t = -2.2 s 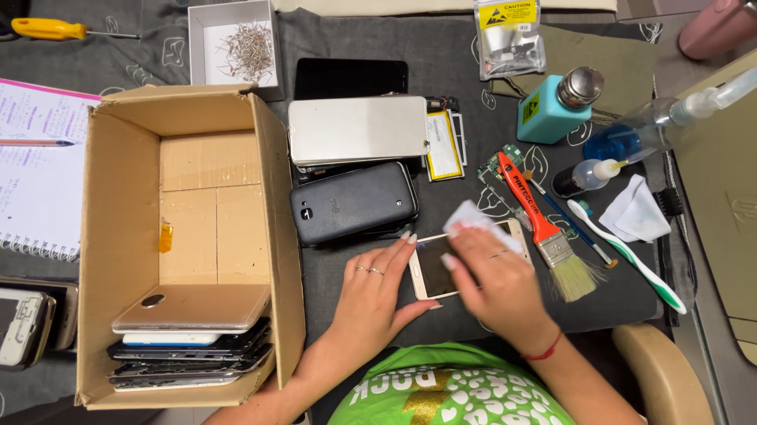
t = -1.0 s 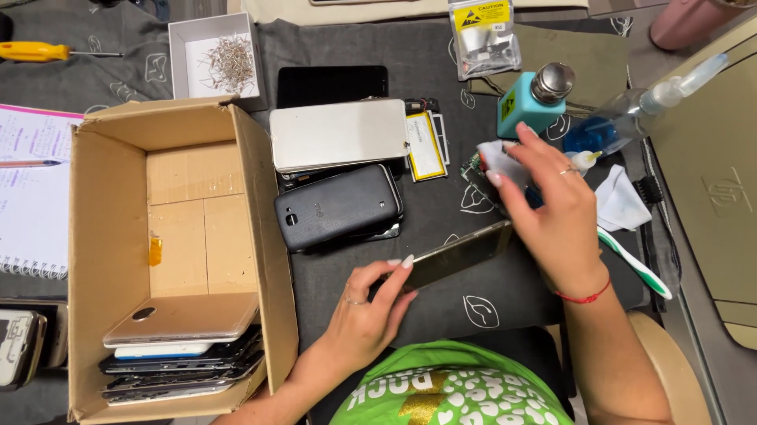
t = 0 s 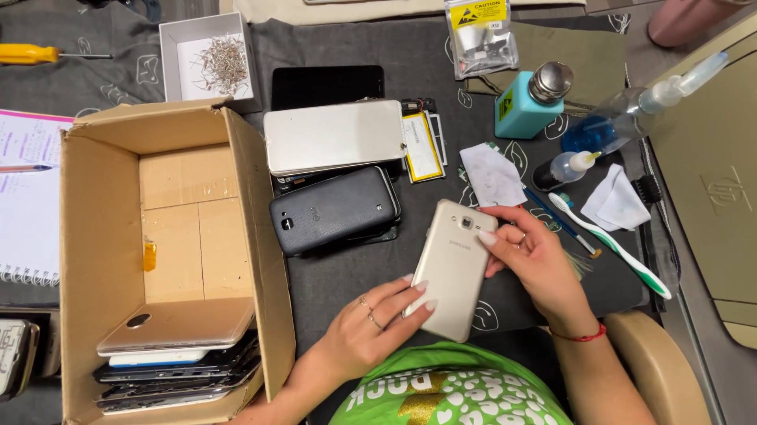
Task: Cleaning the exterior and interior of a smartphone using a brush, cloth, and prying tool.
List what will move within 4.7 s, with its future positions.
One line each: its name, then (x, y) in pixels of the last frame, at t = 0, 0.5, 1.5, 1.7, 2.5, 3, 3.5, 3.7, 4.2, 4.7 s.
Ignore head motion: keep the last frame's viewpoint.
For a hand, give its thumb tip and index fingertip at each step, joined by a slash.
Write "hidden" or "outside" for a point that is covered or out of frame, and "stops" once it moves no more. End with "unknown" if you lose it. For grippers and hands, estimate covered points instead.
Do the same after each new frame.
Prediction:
gold Samsung smartphone: (451, 269) (433, 317) (423, 292) (425, 291) (422, 289) (424, 290) (426, 294) (415, 309) (411, 317) (403, 315)
gold phone back cover: (451, 269) (435, 317) hidden hidden hidden hidden hidden hidden (416, 326) (407, 323)
left hand: (414, 316)/(427, 303) (401, 368)/(439, 276) (424, 344)/(409, 248) (429, 346)/(408, 250) (431, 348)/(406, 254) (431, 350)/(408, 255) (428, 355)/(410, 254) (406, 356)/(426, 268) (392, 345)/(443, 314) (381, 326)/(436, 330)
right hand: (484, 238)/(477, 214) (458, 259)/(452, 230) (446, 280)/(433, 241) (451, 285)/(439, 250) (454, 293)/(438, 259) (453, 296)/(442, 269) (450, 297)/(444, 257) (443, 284)/(442, 273) (450, 270)/(441, 278) (412, 260)/(434, 269)

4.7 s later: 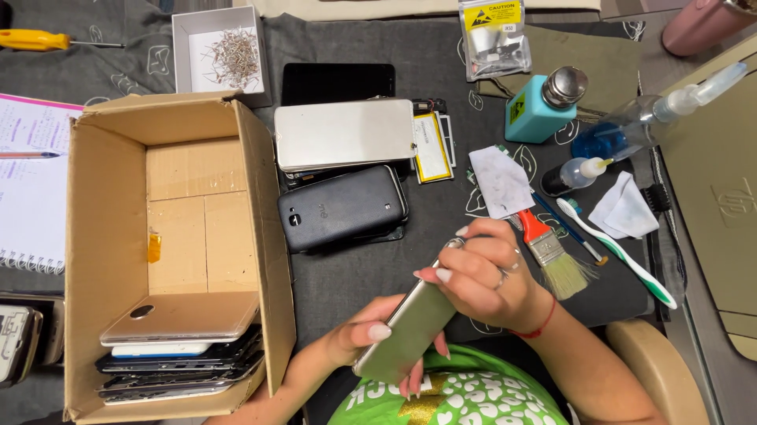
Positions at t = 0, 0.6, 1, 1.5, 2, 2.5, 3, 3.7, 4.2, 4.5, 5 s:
gold Samsung smartphone: (410, 319) (414, 320) (414, 320) (418, 305) (415, 287) (414, 287) (415, 282) (409, 276) (411, 274) (441, 269) (448, 246)
gold phone back cover: (414, 327) (417, 339) (418, 337) (430, 307) (445, 288) (483, 276) (482, 269) (511, 258) stops
thin blue paintbrush: (570, 228) (570, 228) (570, 228) (570, 228) (570, 228) (570, 228) (570, 228) (570, 228) (570, 228) (669, 213) (624, 282)
left hand: (388, 330)/(442, 335) (405, 341)/(444, 331) (406, 338)/(449, 320) (418, 346)/(433, 271) (428, 334)/(420, 259) (426, 334)/(423, 262) (395, 302)/(441, 268) (374, 269)/(436, 259) (363, 264)/(440, 261) (400, 248)/(479, 261) (411, 223)/(483, 226)
right hand: (421, 263)/(444, 274) (415, 292)/(438, 271) (417, 299)/(441, 270) (420, 268)/(439, 270) (451, 259)/(452, 211) (514, 255)/(508, 215) (506, 219)/(510, 201) (584, 237)/(586, 237) (578, 247)/(590, 249) (628, 246)/(626, 243) (566, 294)/(581, 287)

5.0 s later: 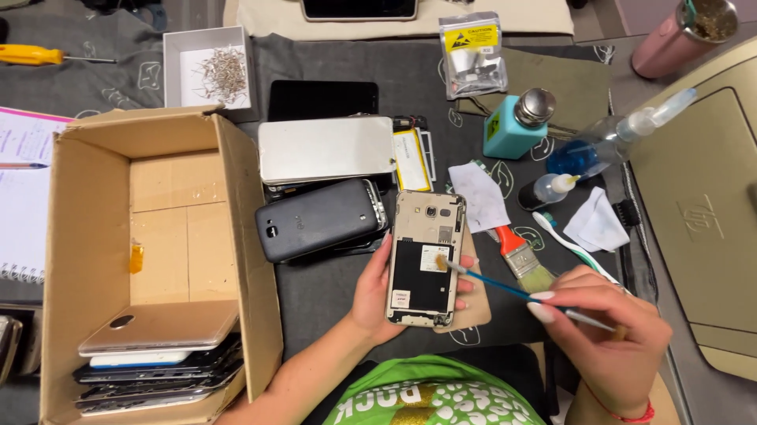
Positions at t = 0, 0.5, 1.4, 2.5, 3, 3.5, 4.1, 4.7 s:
gold Samsung smartphone: (425, 259) (428, 262) (432, 265) (426, 261) (425, 260) (427, 262) (436, 271) (427, 264)
thin blue paintbrush: (520, 294) (435, 294) (410, 318) (452, 301) (459, 316) (454, 327) (457, 273) (460, 333)
left hand: (388, 236)/(458, 239) (395, 236)/(448, 234) (403, 239)/(449, 244) (395, 234)/(457, 242) (394, 232)/(450, 239) (396, 237)/(458, 243) (407, 238)/(467, 255) (393, 236)/(459, 242)
right hand: (532, 306)/(546, 299) (435, 286)/(437, 283) (443, 308)/(456, 322) (468, 283)/(466, 288) (468, 295)/(465, 307) (461, 319)/(455, 320) (466, 266)/(462, 264) (464, 331)/(459, 329)

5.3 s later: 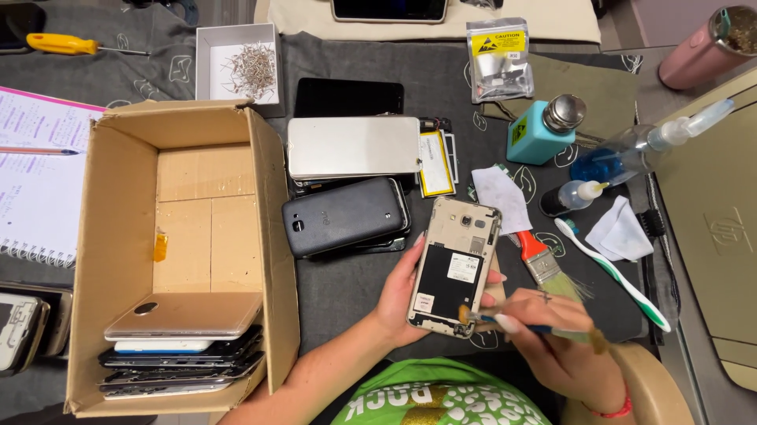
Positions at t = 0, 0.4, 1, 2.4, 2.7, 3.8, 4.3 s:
thin blue paintbrush: (535, 327) (496, 342) (494, 339) (583, 286) (552, 293) (568, 285) (572, 300)
left hand: (421, 238)/(486, 247) (428, 243)/(482, 252) (428, 243)/(491, 256) (424, 241)/(489, 256) (422, 238)/(486, 256) (431, 243)/(498, 263) (430, 245)/(496, 265)
right hand: (506, 321)/(495, 321) (468, 327)/(470, 341) (464, 335)/(463, 337) (565, 269)/(549, 267) (529, 279)/(520, 274) (519, 247)/(513, 238) (520, 264)/(505, 261)

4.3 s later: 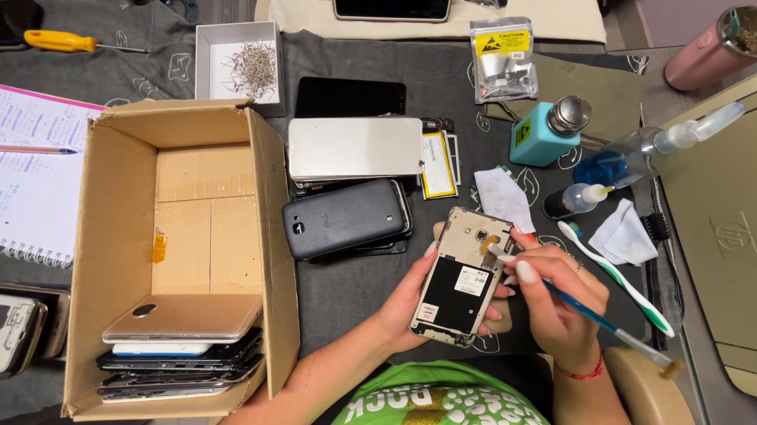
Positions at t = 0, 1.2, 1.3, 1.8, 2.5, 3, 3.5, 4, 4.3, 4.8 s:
thin blue paintbrush: (580, 306) (545, 297) (543, 296) (540, 298) (534, 300) (583, 281) (538, 276) (549, 286) (552, 299) (555, 276)
right hand: (526, 268)/(511, 264) (502, 264)/(486, 260) (500, 263)/(486, 256) (500, 258)/(488, 250) (496, 260)/(484, 255) (541, 244)/(534, 245) (494, 245)/(493, 243) (497, 259)/(492, 252) (498, 268)/(492, 274) (502, 248)/(497, 251)

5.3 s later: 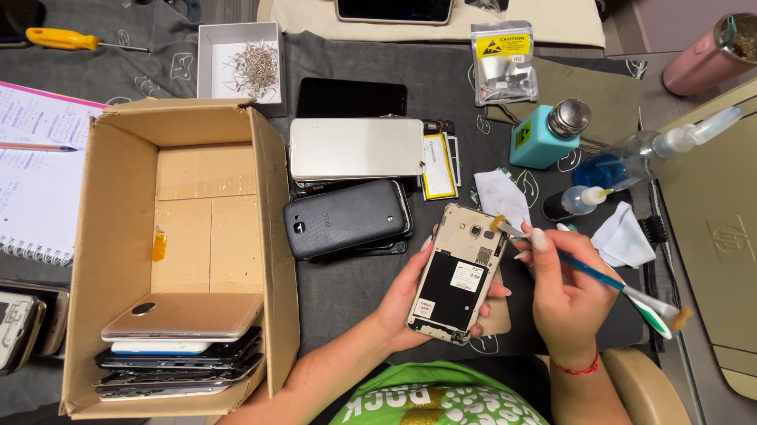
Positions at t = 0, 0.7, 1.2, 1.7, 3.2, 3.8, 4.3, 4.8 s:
gold Samsung smartphone: (458, 273) (458, 273) (454, 271) (455, 274) (447, 265) (446, 261) (446, 261) (460, 273)
thin blue paintbrush: (589, 270) (594, 290) (580, 322) (537, 247) (507, 247) stops
wide red-handled brush: (538, 250) (538, 250) (538, 250) (538, 250) (545, 313) (509, 351) (503, 336) (512, 301)
left hand: (430, 242)/(495, 264) (431, 242)/(495, 265) (424, 239)/(489, 259) (423, 244)/(493, 267) (415, 236)/(476, 253) (411, 237)/(478, 249) (411, 234)/(478, 247) (428, 246)/(472, 272)
right hand: (540, 236)/(533, 242) (549, 249)/(540, 251) (522, 291)/(510, 283) (519, 277)/(530, 276) (511, 311)/(524, 292) (477, 348)/(473, 339) (479, 349)/(466, 343) (468, 308)/(460, 284)

